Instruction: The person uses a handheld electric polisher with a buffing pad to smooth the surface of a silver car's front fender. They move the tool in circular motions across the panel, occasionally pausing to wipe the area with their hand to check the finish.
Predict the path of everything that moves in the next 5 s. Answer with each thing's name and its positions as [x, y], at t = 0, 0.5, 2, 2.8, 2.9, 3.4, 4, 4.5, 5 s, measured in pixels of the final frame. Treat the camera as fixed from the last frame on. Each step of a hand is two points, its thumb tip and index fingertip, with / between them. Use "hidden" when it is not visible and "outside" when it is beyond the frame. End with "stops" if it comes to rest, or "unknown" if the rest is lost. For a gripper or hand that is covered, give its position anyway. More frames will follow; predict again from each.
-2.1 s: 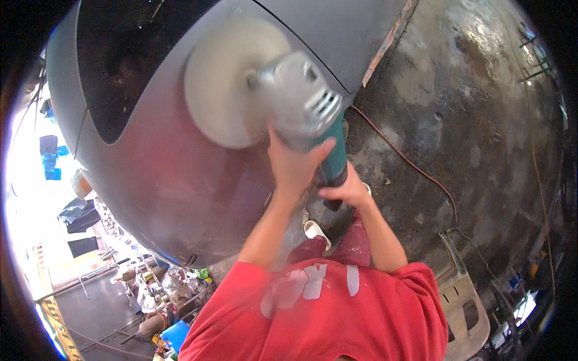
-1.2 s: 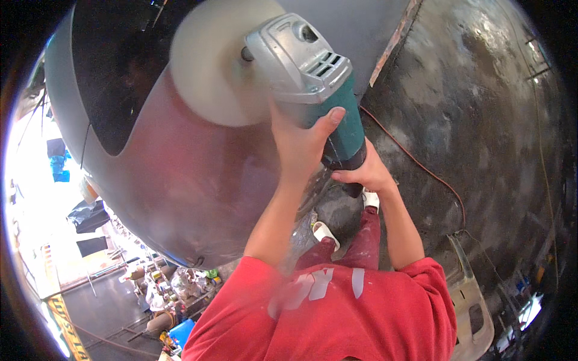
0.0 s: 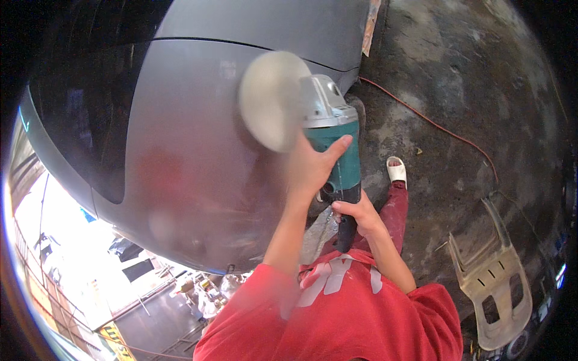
teal and silver electric polisher with buffing pad: [323, 125] [250, 148] [288, 86] [247, 267] [262, 262] [346, 146] [298, 245] [303, 176] [285, 216]
left hand: [343, 140]/[310, 122] [278, 176]/[235, 151] [308, 130]/[249, 99] [258, 290]/[248, 254] [276, 281]/[268, 248] [361, 167]/[323, 137] [314, 261]/[297, 242] [315, 204]/[284, 176] [296, 241]/[267, 218]
right hand: [334, 206]/[334, 191] [294, 230]/[294, 185] [325, 179]/[328, 137] [288, 281]/[278, 247] [302, 276]/[293, 245] [356, 201]/[358, 191] [317, 273]/[319, 243] [314, 231]/[326, 197] [303, 260]/[311, 225]

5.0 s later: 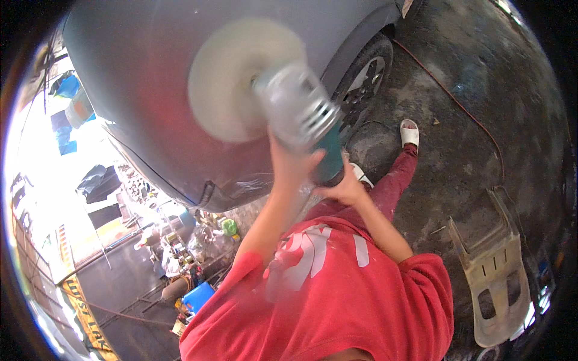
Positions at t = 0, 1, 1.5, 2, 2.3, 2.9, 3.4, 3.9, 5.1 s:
teal and silver electric polisher with buffing pad: [305, 119] [365, 17] [286, 169] [399, 64] [359, 81] [414, 42] outside [419, 36] [343, 46]
left hand: [323, 145]/[283, 114] [387, 29]/[328, 3] [315, 190]/[243, 161] [421, 76]/[400, 26] [389, 89]/[346, 37] [431, 50]/[414, 9] unknown
right hand: [314, 191]/[329, 148] [359, 104]/[363, 83] [316, 219]/[320, 175] [385, 136]/[386, 118] [373, 163]/[374, 126] [404, 104]/[397, 104] [377, 76]/[351, 55] [408, 93]/[401, 96] [356, 139]/[360, 103]

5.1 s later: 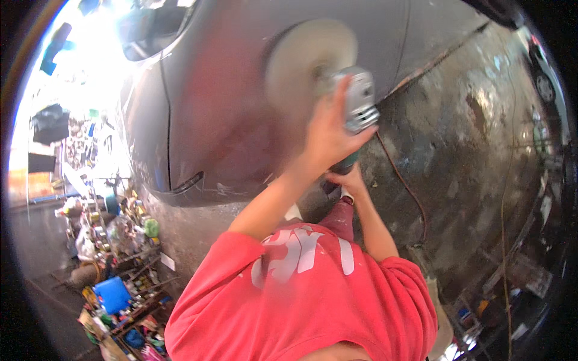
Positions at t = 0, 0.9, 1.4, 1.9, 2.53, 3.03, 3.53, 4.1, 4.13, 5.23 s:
teal and silver electric polisher with buffing pad: [354, 113] [237, 198] [291, 92] [229, 213] [216, 209] [182, 169] [168, 200] [222, 138] [224, 124] [285, 145]
left hand: [370, 132]/[340, 75] [244, 210]/[191, 204] [294, 111]/[208, 63] [222, 228]/[226, 204] [200, 213]/[176, 205] [156, 170]/[143, 151] [145, 204]/[139, 193] [209, 141]/[161, 135] [213, 128]/[160, 121] [279, 159]/[223, 161]
right hand: [327, 177]/[336, 153] [277, 221]/[278, 182] [322, 190]/[348, 136] [281, 239]/[279, 196] [281, 240]/[284, 191] [253, 238]/[260, 169] [226, 251]/[224, 191] [313, 197]/[309, 134] [315, 193]/[315, 128] [347, 178]/[338, 133]

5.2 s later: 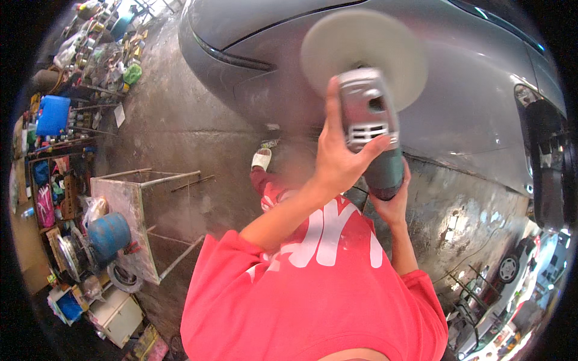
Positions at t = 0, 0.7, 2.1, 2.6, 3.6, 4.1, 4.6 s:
teal and silver electric polisher with buffing pad: [370, 126] [289, 141] [270, 158] [263, 159] [265, 142] [338, 169] [278, 165]
left hand: [378, 138]/[324, 83] [270, 137]/[250, 129] [250, 153]/[260, 148] [246, 152]/[257, 149] [238, 138]/[240, 133] [331, 168]/[301, 154] [272, 159]/[249, 158]
right hand: [370, 190]/[399, 156] [340, 189]/[339, 147] [303, 197]/[300, 156] [289, 195]/[290, 155] [320, 185]/[308, 142] [370, 208]/[379, 178] [319, 197]/[316, 170]

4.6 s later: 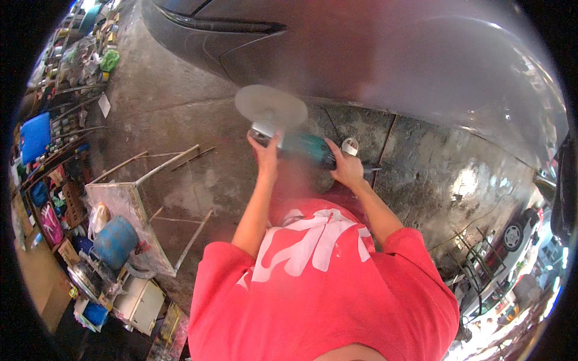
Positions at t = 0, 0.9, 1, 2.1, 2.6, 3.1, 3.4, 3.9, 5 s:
teal and silver electric polisher with buffing pad: [284, 138] [299, 140] [295, 122] [318, 135] [296, 134] [406, 155] [327, 147] [289, 123] [385, 135]
left hand: [278, 133]/[250, 133] [293, 132]/[252, 119] [296, 123]/[242, 104] [322, 130]/[261, 111] [294, 137]/[249, 117] [424, 190]/[410, 135] [349, 163]/[319, 134] [309, 141]/[253, 99] [391, 168]/[407, 124]
right hand: [333, 169]/[330, 140] [354, 185]/[355, 146] [353, 177]/[359, 138] [366, 178]/[374, 141] [345, 174]/[346, 140] [374, 186]/[392, 164] [335, 181]/[351, 154] [306, 163]/[323, 131] [342, 170]/[364, 153]

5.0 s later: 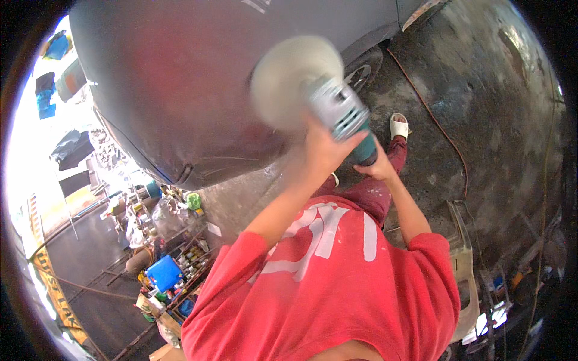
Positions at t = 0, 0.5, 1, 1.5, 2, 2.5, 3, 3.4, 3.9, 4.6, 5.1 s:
teal and silver electric polisher with buffing pad: [341, 113] [365, 104] [269, 195] [362, 108] [281, 179] [279, 188] [280, 192] [280, 191] [276, 193] [262, 194] [283, 188]
left hand: [358, 136]/[316, 99] [379, 120]/[331, 71] [282, 202]/[239, 193] [370, 132]/[320, 82] [293, 199]/[258, 174] [292, 200]/[248, 185] [287, 204]/[252, 193] [285, 204]/[252, 193] [281, 207]/[258, 198] [266, 208]/[244, 198] [288, 202]/[264, 190]
right hand: [355, 166]/[362, 135] [348, 170]/[350, 156] [303, 212]/[302, 186] [344, 172]/[348, 155] [292, 212]/[297, 185] [306, 202]/[306, 178] [313, 200]/[310, 179] [319, 195]/[312, 173] [322, 196]/[310, 174] [314, 193]/[298, 173] [327, 190]/[318, 170]

